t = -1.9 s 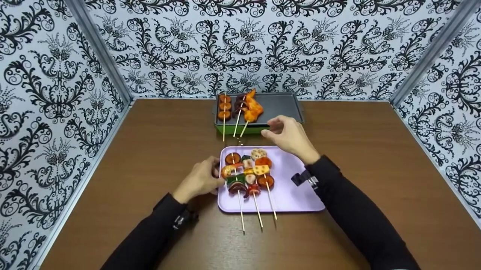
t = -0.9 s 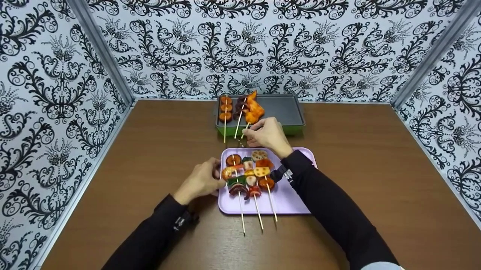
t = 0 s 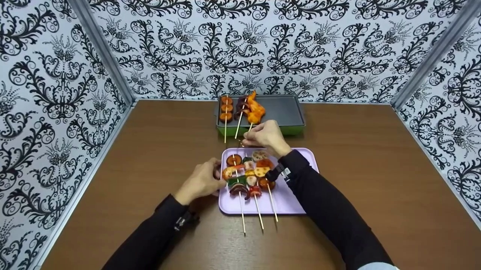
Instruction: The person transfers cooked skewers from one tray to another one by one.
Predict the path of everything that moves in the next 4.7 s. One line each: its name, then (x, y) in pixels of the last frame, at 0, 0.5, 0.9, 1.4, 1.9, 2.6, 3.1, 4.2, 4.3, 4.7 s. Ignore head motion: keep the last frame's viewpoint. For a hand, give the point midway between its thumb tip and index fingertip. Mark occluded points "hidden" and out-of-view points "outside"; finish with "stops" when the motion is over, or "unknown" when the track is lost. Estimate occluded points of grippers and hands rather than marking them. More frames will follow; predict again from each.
orange chicken wing skewer: (256, 113) (257, 113) (260, 113) (262, 113) (264, 113) (267, 115) (272, 121) (281, 141) (281, 143) (282, 152)
right hand: (246, 137) (253, 134) (258, 135) (262, 136) (264, 137) (270, 142) (275, 150) (287, 175) (288, 178) (290, 186)

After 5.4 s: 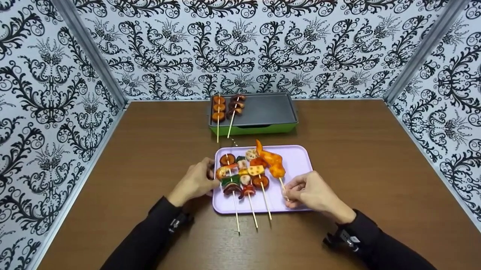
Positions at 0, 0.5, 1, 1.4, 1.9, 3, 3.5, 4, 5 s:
orange chicken wing skewer: (275, 164) (274, 169) (275, 171) stops
right hand: (285, 196) (285, 201) (283, 207) (282, 208) (282, 207) (284, 171) (266, 145) (249, 134) (231, 127)

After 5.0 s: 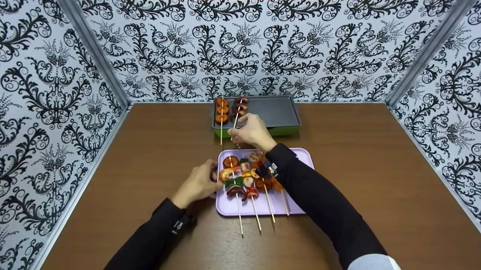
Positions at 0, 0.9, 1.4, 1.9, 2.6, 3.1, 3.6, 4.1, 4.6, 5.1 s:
dark red octopus tentacle skewer: (239, 108) (238, 110) (240, 111) (244, 110) (254, 111) (264, 121) (276, 135) (282, 143) (286, 153) (288, 159)
right hand: (235, 130) (239, 133) (245, 134) (249, 135) (263, 144) (276, 160) (288, 175) (295, 184) (299, 192) (301, 198)

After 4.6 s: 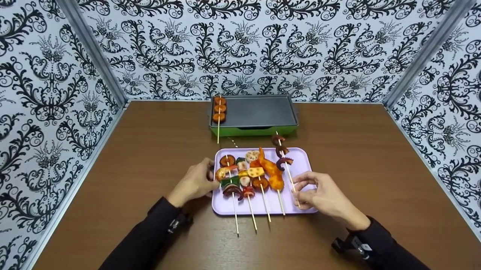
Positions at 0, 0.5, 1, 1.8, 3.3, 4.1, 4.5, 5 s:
dark red octopus tentacle skewer: (283, 152) (285, 159) (284, 164) stops
right hand: (295, 192) (297, 197) (299, 202) (297, 204) (305, 177) (289, 143) (276, 130) (259, 122)

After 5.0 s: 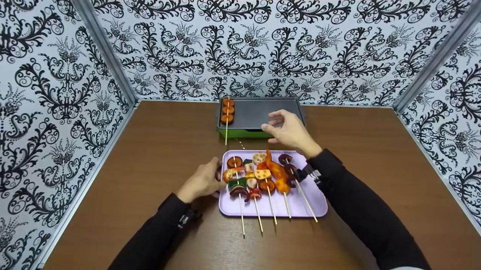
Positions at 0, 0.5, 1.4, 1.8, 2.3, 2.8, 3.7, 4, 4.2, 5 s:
skewer of three orange-brown round slices: (228, 110) (228, 110) (228, 110) (228, 110) (227, 111) (228, 114) (245, 109) (251, 110) (254, 112) (272, 122)
right hand: (267, 124) (247, 125) (226, 133) (228, 133) (228, 137) (230, 138) (250, 137) (257, 140) (261, 142) (284, 155)

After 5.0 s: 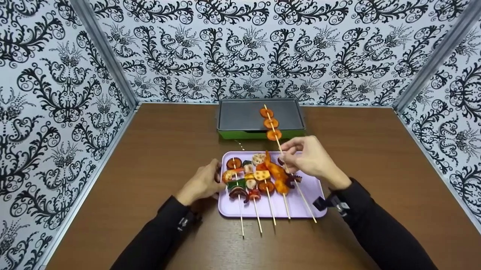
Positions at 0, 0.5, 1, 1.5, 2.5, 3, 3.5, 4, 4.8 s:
skewer of three orange-brown round slices: (271, 123) (284, 131) (295, 138) (300, 145) (304, 163) (307, 169) (305, 172) stops
right hand: (283, 156) (297, 166) (306, 173) (312, 181) (318, 197) (321, 204) (318, 208) (316, 209) (318, 205)

